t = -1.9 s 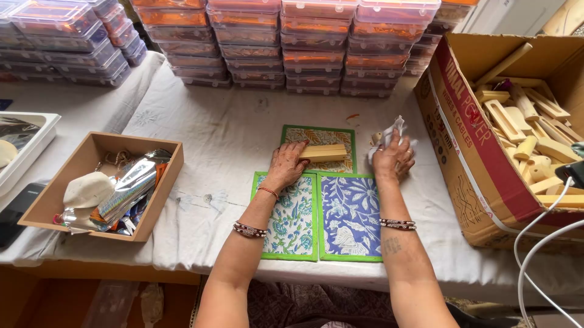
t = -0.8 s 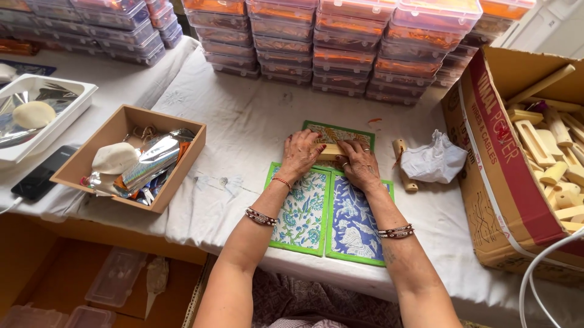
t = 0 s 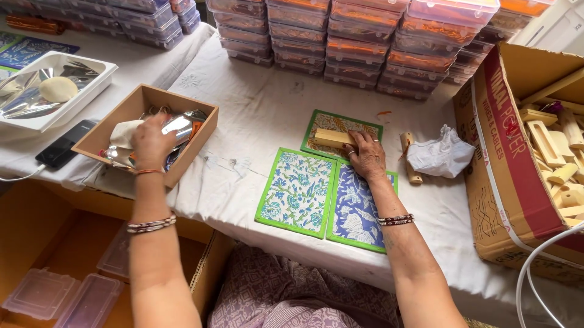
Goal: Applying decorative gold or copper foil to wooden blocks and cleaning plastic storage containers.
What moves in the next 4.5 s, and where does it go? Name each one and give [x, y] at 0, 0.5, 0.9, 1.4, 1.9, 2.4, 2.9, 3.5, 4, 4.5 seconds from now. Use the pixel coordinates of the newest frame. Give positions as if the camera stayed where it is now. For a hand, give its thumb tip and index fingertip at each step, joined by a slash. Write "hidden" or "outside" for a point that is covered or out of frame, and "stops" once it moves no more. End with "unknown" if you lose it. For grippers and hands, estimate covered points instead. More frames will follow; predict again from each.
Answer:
large folded copper foil sheet: [178, 130] [177, 125] [161, 104] [173, 139] [170, 141] [172, 139] [178, 138] [180, 138] [178, 140] [167, 137]
left hand: [173, 122]/[170, 113] [158, 136]/[158, 133] [141, 104]/[143, 106] [168, 145]/[154, 136] [150, 139]/[126, 122] [165, 124]/[155, 122] [171, 134]/[164, 127] [178, 138]/[167, 133] [155, 143]/[148, 141] [147, 131]/[144, 128]

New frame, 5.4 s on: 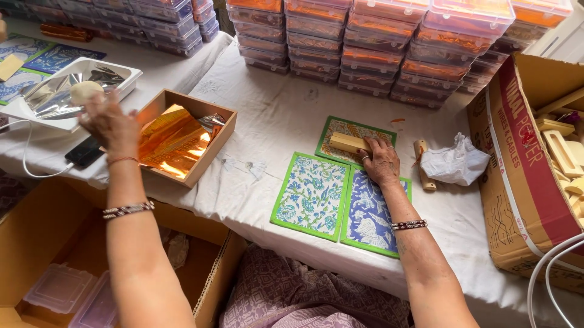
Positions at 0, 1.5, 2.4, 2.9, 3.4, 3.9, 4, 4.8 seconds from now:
flat wooden block: [349, 143] [348, 143] [352, 141] [393, 124] [407, 123] stops
small copper and silver foil sheet: hidden [177, 48] [321, 112] [335, 119] [351, 131] [344, 145] [345, 151] [334, 141]
left hand: [129, 112]/[117, 98] [217, 91]/[214, 96] [335, 147]/[337, 130] [342, 144]/[352, 139] [347, 149]/[354, 144] [313, 129]/[310, 127] [313, 129]/[302, 119] [331, 151]/[337, 141]
right hand: [360, 151]/[366, 137] [360, 151]/[366, 137] [361, 152]/[366, 135] [393, 139]/[404, 132] [406, 133]/[419, 132] stops

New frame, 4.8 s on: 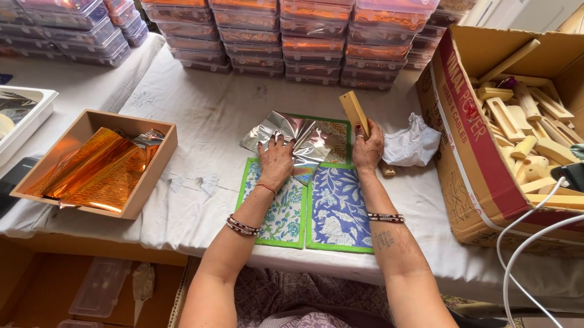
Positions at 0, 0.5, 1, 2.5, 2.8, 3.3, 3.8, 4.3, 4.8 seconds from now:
flat wooden block: [355, 114] [355, 114] [356, 114] [310, 139] [313, 137] [316, 147] [315, 146] [311, 145] hidden
small copper and silver foil sheet: [290, 141] [316, 140] [318, 136] [310, 132] stops
left hand: [289, 153]/[293, 141] [310, 136]/[314, 123] [324, 163]/[322, 161] [283, 129]/[277, 115] [301, 148]/[303, 146] [305, 156]/[301, 152] [305, 155]/[305, 150] [295, 149]/[300, 139] [296, 137]/[292, 142]
right hand: [358, 124]/[368, 119] [357, 125]/[367, 119] [358, 124]/[368, 120] [324, 145]/[325, 134] [322, 149]/[326, 132] [323, 156]/[321, 139] [320, 148]/[322, 137] [322, 147]/[322, 138] [325, 138]/[327, 140]

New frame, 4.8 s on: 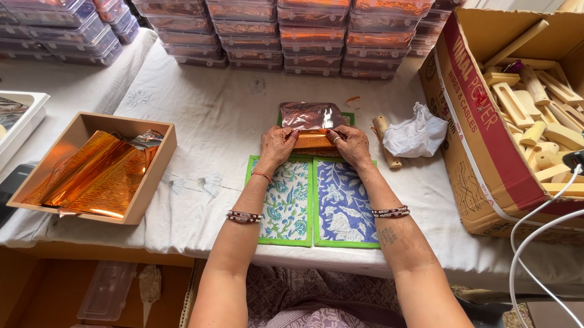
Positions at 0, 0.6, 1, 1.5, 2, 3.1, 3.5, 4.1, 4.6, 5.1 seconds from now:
small copper and silver foil sheet: [312, 126] [312, 126] [314, 127] [314, 129] [314, 128] [314, 129] [314, 131] [316, 135] [313, 140] [316, 134]
left hand: [298, 132]/[294, 137] [309, 146]/[311, 135] [306, 150]/[310, 137] [303, 142]/[303, 136] [300, 134]/[298, 130] [296, 130]/[295, 127] [299, 140]/[296, 130] [295, 131]/[293, 129] [296, 136]/[291, 134] [296, 129]/[293, 128]
right hand: [328, 132]/[330, 133] [328, 131]/[331, 131] [351, 123]/[350, 118] [330, 139]/[328, 134] [331, 131]/[331, 130] [334, 126]/[335, 131] [335, 137]/[334, 128] [336, 128]/[339, 130] [333, 135]/[332, 131] [337, 126]/[337, 128]

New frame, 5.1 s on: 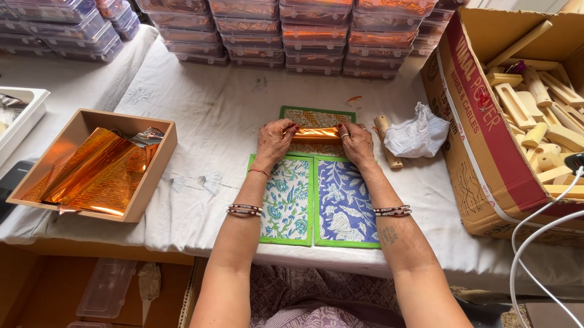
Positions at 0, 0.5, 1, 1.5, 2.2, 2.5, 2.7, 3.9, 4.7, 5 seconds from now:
small copper and silver foil sheet: [317, 133] [314, 140] [314, 135] [314, 138] [317, 134] [314, 132] [314, 133] [412, 78] [404, 84] [410, 87]
left hand: [297, 127]/[294, 127] [296, 136]/[292, 131] [301, 139]/[297, 128] [295, 133]/[295, 125] [288, 139]/[296, 129] [286, 137]/[294, 124] [282, 135]/[292, 122] [293, 139]/[292, 128] stops
right hand: [338, 125]/[338, 127] [334, 133]/[335, 128] [336, 129]/[337, 124] [332, 132]/[334, 130] [341, 144]/[333, 125] [343, 143]/[332, 124] [342, 142]/[329, 125] [417, 91]/[424, 85] [404, 103]/[411, 95] [402, 103]/[411, 98]

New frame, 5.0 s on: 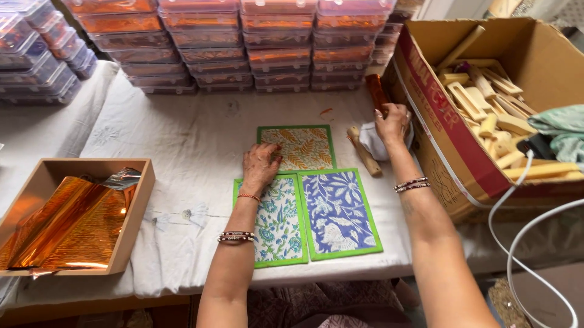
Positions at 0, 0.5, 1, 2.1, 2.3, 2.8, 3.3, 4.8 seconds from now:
slotted wooden block: [466, 101] [466, 101] [466, 101] [466, 101] [466, 101] [488, 80] [479, 17] [303, 162]
left hand: [279, 158]/[278, 149] [280, 160]/[279, 151] [281, 160]/[280, 152] [281, 162]/[279, 152] [282, 162]/[279, 152] [283, 163]/[280, 153] [281, 161]/[278, 148] [289, 171]/[282, 149]
right hand: [377, 111]/[384, 105] [441, 121]/[444, 101] [485, 86]/[488, 86] [463, 128]/[470, 115] [463, 126]/[469, 113] [484, 98]/[490, 96] [499, 42]/[499, 25] [361, 166]/[377, 143]

